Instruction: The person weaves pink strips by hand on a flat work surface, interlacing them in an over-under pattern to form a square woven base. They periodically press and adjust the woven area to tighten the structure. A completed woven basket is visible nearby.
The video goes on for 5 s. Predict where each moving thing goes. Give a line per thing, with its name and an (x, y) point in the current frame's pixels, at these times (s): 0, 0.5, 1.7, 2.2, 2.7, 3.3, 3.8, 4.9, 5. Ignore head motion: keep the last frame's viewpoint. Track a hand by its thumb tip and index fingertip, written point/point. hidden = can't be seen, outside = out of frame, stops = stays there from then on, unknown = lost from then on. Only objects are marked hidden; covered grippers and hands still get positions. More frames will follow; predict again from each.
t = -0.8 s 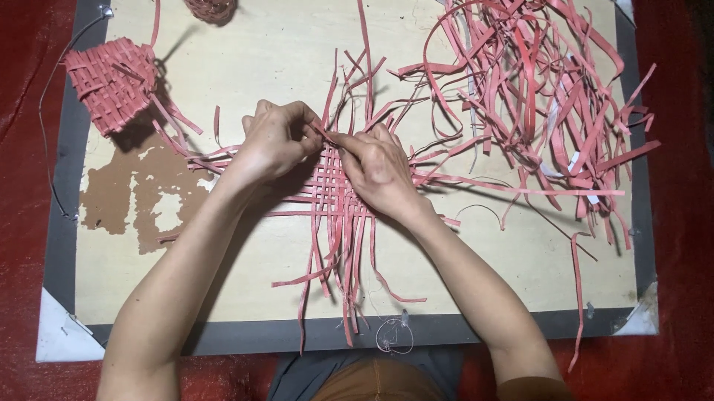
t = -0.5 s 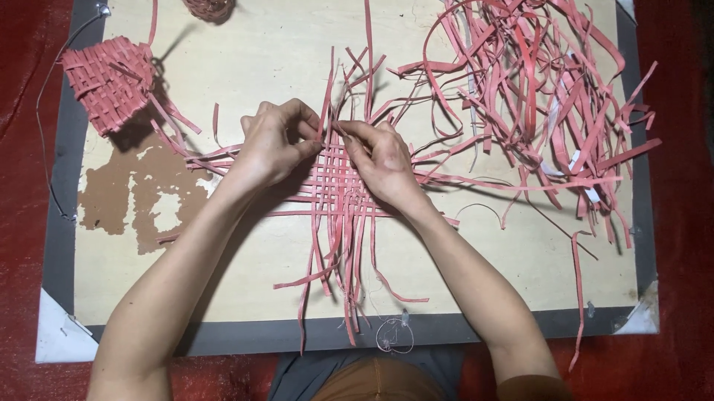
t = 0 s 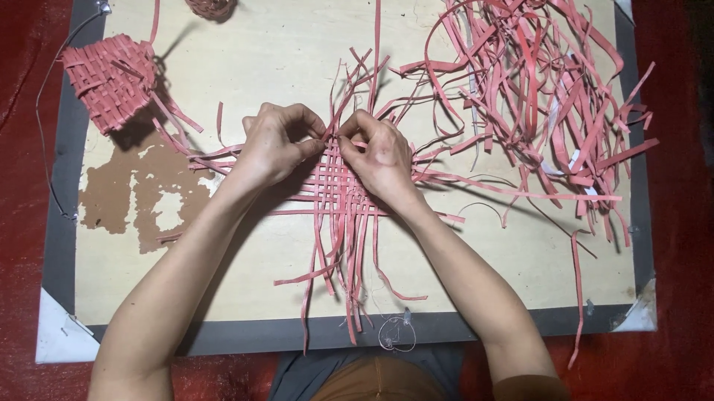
long pink weaving strip: (457, 179) (425, 163) (372, 144) (359, 145) (352, 149) (350, 144) (346, 124) (342, 94) (343, 100)
left hand: (321, 146)/(323, 134) (302, 131)/(315, 119) (316, 170)/(332, 146) (320, 179)/(348, 159) (320, 181)/(345, 160) (317, 179)/(346, 157) (319, 181)/(347, 156) (316, 180)/(340, 155) (315, 181)/(342, 155)
right hand: (341, 143)/(340, 136) (337, 140)/(331, 132) (345, 140)/(344, 140) (357, 143)/(349, 135) (353, 139)/(347, 133) (358, 144)/(352, 136) (352, 109)/(337, 108) (341, 96)/(344, 92) (336, 91)/(334, 89)

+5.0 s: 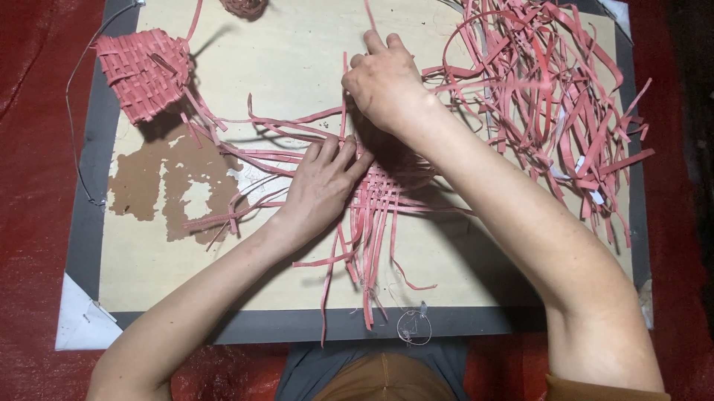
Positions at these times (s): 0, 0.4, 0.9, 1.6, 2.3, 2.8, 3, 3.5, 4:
long pink weaving strip: (368, 100) (373, 130) (375, 139) (369, 147) stops
left hand: (340, 176)/(367, 152) (346, 175)/(371, 156) (342, 157)/(352, 139) (316, 135)/(317, 132) (267, 100)/(292, 84) (340, 152)/(348, 138) (338, 169)/(353, 145) (365, 186)/(371, 156) (355, 186)/(373, 163)
right hand: (363, 92)/(360, 90) (385, 138)/(376, 139) (362, 135)/(358, 127) (371, 145)/(369, 149) (381, 163)/(368, 153) (371, 164)/(365, 150) (371, 161)/(365, 149) (386, 151)/(376, 138) (382, 146)/(378, 142)

